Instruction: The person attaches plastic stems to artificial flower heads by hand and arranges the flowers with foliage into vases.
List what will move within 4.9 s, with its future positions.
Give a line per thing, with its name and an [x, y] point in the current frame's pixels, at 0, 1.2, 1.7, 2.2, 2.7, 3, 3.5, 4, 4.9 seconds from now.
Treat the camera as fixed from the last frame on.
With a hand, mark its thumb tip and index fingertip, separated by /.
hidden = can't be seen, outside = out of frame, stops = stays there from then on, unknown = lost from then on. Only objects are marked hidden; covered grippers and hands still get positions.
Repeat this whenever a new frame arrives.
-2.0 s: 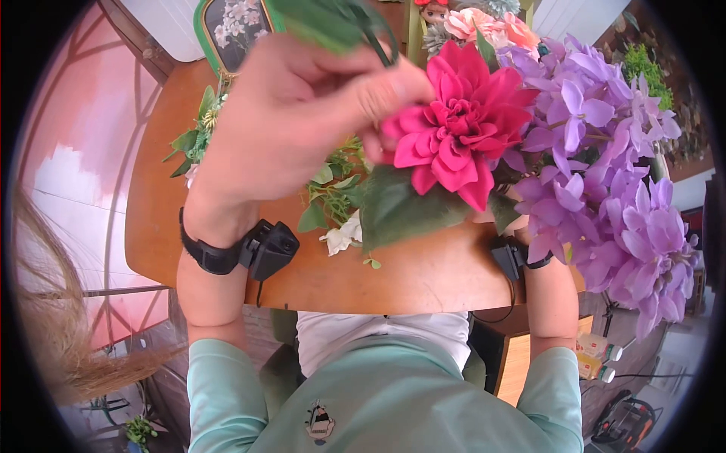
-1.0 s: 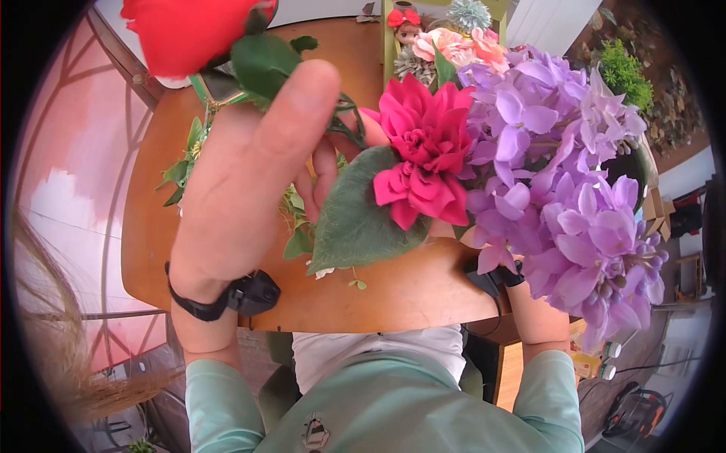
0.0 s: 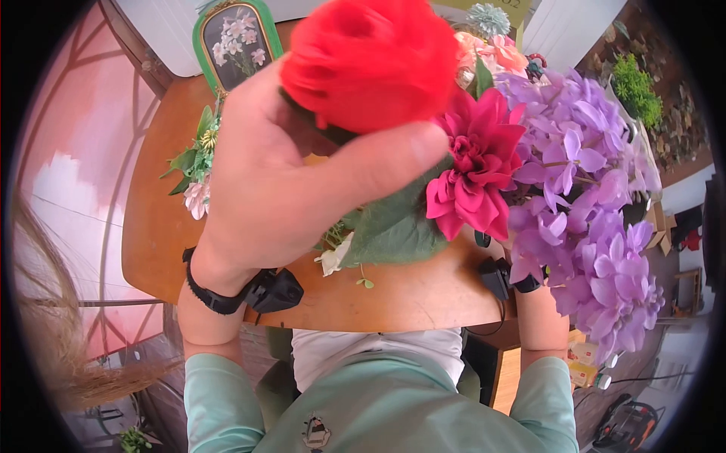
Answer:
large red rose with leafy stem: [369, 66] [467, 65] stops
white rose spray with green leaves: [338, 243] [347, 210] [336, 124] [208, 55] [399, 16] [301, 13] [437, 54] [346, 40] [440, 105]
left hand: [419, 146]/[407, 63] [275, 203]/[283, 181] [270, 167]/[272, 152] [272, 98]/[293, 91] [450, 70]/[457, 70] [431, 59]/[432, 50] [488, 154]/[463, 120] [455, 115]/[429, 97] [331, 188]/[339, 156]

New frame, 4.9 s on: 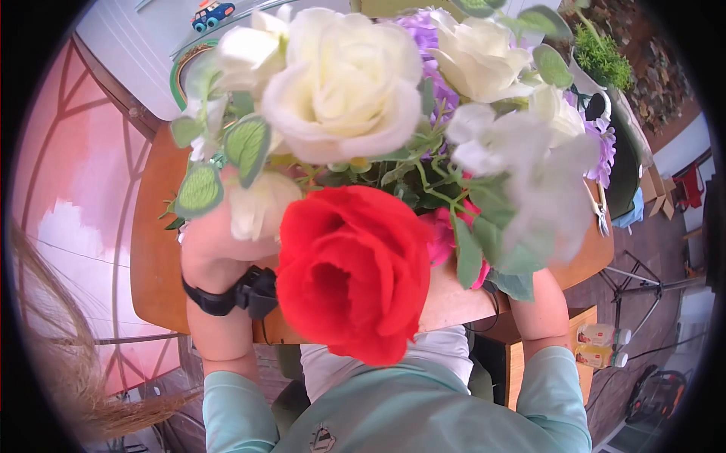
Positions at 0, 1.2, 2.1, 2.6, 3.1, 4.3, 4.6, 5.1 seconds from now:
white rose spray with green leaves: [380, 119] [245, 47] stops
clear glass vase with teal ribbon: [274, 138] [274, 138] [237, 206] [324, 212] [379, 211] [386, 212] stops
green foliage sprig with yellow blooms: [191, 189] [191, 189] [191, 189] [191, 189] [191, 189] [223, 203] [208, 191] [214, 187]
left hand: [286, 213]/[292, 184] [206, 188]/[189, 157] [242, 212]/[214, 168] [331, 240]/[292, 170] [156, 202]/[157, 170] [235, 236]/[222, 245] [207, 224]/[203, 232] [213, 233]/[200, 230]

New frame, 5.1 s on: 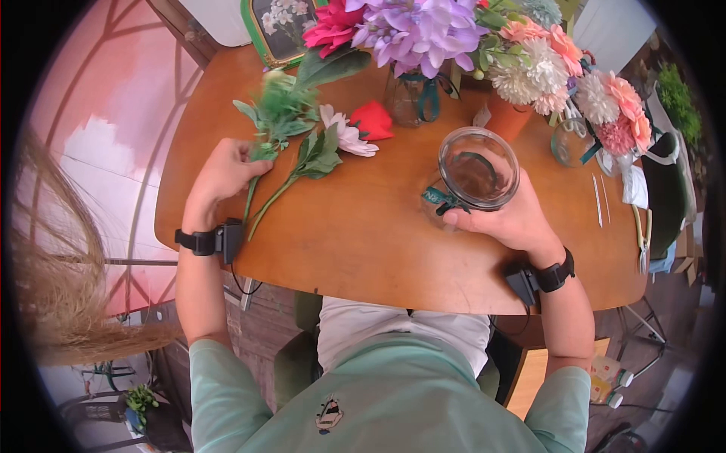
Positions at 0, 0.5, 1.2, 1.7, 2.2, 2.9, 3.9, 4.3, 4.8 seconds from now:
clear glass vase with teal ribbon: [467, 178] [460, 179] [454, 199] [449, 213] [458, 197] [452, 211] [462, 190] hidden hidden
green foliage sprig with yellow blooms: [278, 111] [199, 31] [469, 140] [551, 162] stops
red rose and pale pink dahlia stem: [345, 133] [345, 133] [345, 133] [345, 133] [252, 48] [176, 4] [267, 4] [371, 112] [425, 196]
left hand: [264, 161]/[249, 156] [227, 8]/outside [439, 220]/[450, 190] [352, 165]/[342, 140] [256, 133]/[259, 135] [407, 127]/[406, 93] [437, 122]/[442, 105] [413, 239]/[425, 173] [435, 190]/[420, 153]
right hand: [451, 220]/[451, 157] [442, 225]/[441, 160] [449, 229]/[452, 189] [459, 229]/[459, 200] [460, 207]/[457, 187] [459, 210]/[450, 196] [479, 206]/[461, 171] [464, 227]/[451, 199] [487, 240]/[479, 213]

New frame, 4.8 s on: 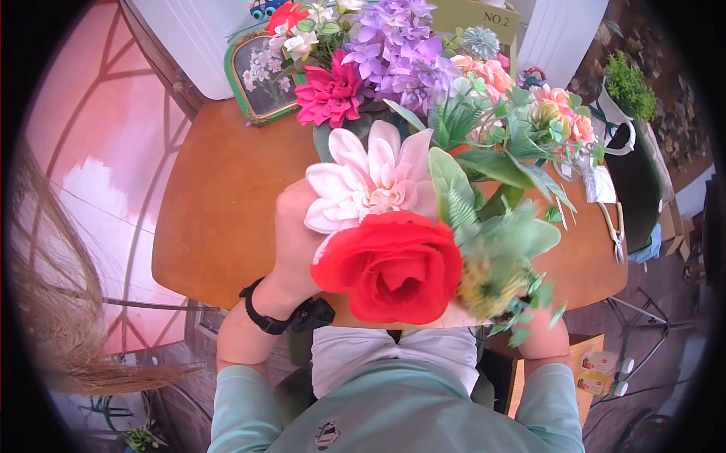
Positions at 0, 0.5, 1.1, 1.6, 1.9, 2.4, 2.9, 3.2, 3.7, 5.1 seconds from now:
glass vase with purple hydrangeas and magenta dahlia: [380, 113] [380, 113] [380, 113] [380, 113] [380, 113] [380, 113] [380, 113] [380, 113] [333, 145] [353, 154]
clear glass vase with teal ribbon: hidden hidden hidden hidden hidden [245, 211] [253, 154] stops
green foliage sprig with yellow blooms: [493, 204] [493, 204] [493, 204] [493, 204] [493, 204] [177, 170] [218, 87] [220, 86] [215, 91] [201, 89]
red rose and pale pink dahlia stem: [380, 226] [302, 217] [302, 217] [302, 217] [302, 217] [104, 260] [179, 126] [176, 130] [187, 126] [168, 132]
left hand: [381, 219]/[367, 193] [384, 224]/[374, 171] [383, 225]/[390, 196] [361, 227]/[384, 215] [372, 218]/[399, 209] [215, 224]/[215, 205] [259, 140]/[245, 124] [265, 169]/[249, 137] [262, 171]/[248, 142] [262, 174]/[253, 147]
right hand: [448, 259]/[437, 237] [453, 260]/[436, 233] [486, 235]/[455, 213] [437, 238]/[433, 201] [441, 251]/[433, 189] [413, 269]/[398, 172] [406, 226]/[406, 167] [389, 190]/[419, 133] [333, 162]/[359, 117] [419, 174]/[450, 155]

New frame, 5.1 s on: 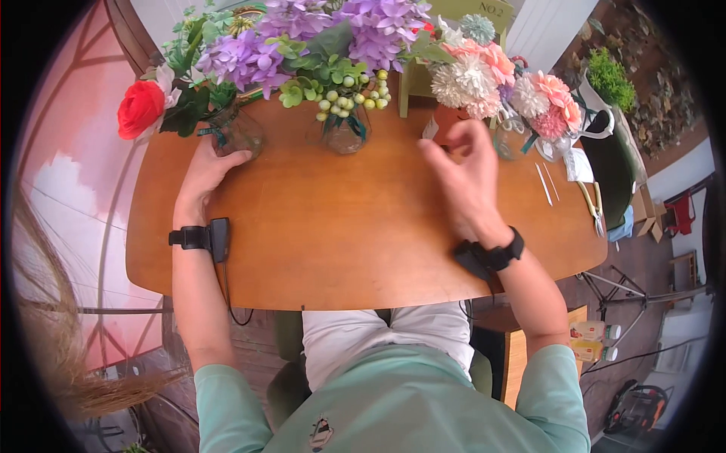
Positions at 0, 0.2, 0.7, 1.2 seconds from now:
green foliage sprig with yellow blooms: [195, 51] [200, 45] [207, 36] [211, 27]
right hand: [421, 147]/[448, 130] [443, 135]/[468, 112] [437, 136]/[457, 112] [517, 154]/[534, 146]

